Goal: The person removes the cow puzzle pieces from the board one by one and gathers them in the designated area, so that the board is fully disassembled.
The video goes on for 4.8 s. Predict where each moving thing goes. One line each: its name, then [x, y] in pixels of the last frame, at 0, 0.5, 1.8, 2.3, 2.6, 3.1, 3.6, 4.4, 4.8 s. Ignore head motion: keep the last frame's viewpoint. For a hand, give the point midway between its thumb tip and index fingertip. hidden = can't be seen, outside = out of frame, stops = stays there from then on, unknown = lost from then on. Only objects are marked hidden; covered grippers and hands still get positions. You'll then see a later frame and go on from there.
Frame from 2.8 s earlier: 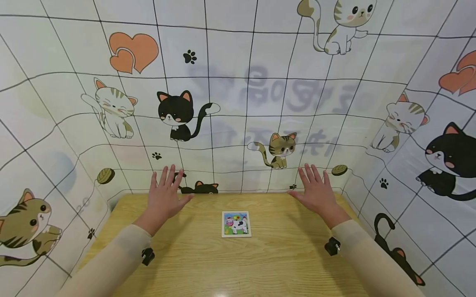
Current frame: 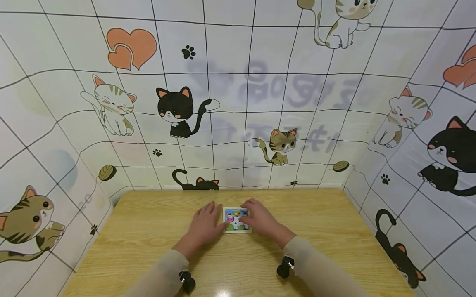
right hand: [243, 213] [234, 215] [228, 216] [228, 215] stops

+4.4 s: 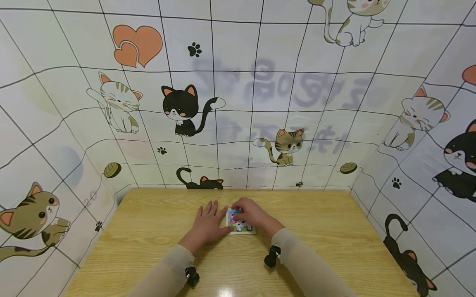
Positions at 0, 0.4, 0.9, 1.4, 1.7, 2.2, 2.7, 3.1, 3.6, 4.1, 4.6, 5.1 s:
blue and pink puzzle piece: [232, 213] [232, 213] [234, 210] [239, 209] [248, 207] [264, 205] [273, 206] stops
right hand: [234, 214] [235, 213] [235, 212] [242, 210] [251, 208] [267, 207] [277, 207] [280, 208] [280, 208] [280, 207] [260, 209] [246, 211]

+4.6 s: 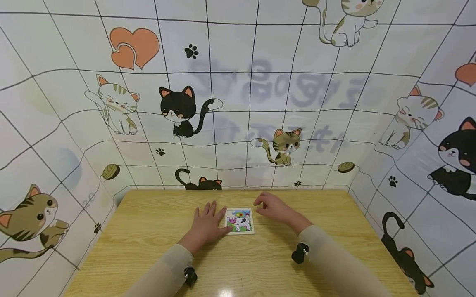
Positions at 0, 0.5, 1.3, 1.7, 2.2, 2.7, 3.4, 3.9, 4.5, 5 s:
right hand: [258, 209] [245, 211] [237, 216] [237, 216] [237, 216] [237, 216] [239, 216] [240, 213] [242, 210] [246, 209]

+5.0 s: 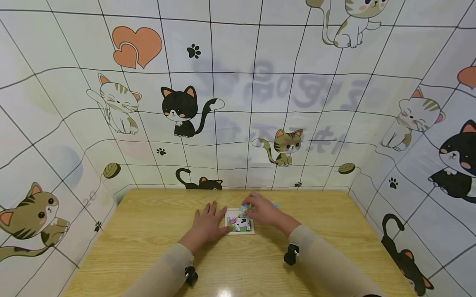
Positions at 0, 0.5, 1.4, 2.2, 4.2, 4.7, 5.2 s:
blue, yellow and green puzzle piece: [245, 208] [254, 207] [271, 205] [286, 201] [286, 207] stops
right hand: [246, 210] [255, 209] [273, 207] [289, 201] [290, 208] stops

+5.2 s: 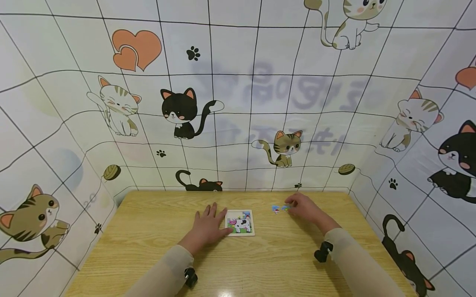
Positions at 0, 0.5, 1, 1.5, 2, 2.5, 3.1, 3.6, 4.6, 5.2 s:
right hand: [290, 207] [286, 206] [282, 206] [269, 209] [256, 214] [247, 219] [246, 221] [246, 221] [246, 216] [249, 215]

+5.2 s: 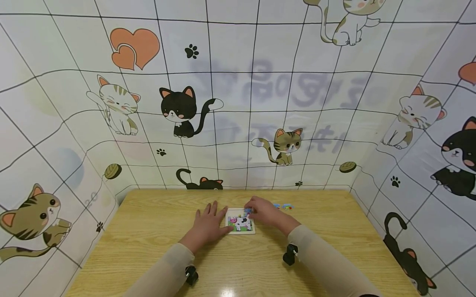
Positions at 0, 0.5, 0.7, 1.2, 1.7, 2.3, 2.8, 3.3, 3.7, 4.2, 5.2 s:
blue and white puzzle piece: [248, 211] [249, 210] [252, 210] [260, 209] [269, 205] [276, 204] [285, 202] [291, 201] [296, 203] [298, 204] [300, 207]
right hand: [249, 213] [251, 212] [253, 211] [262, 209] [271, 207] [279, 204] [287, 203] [294, 202] [299, 204] [302, 205] [302, 207]

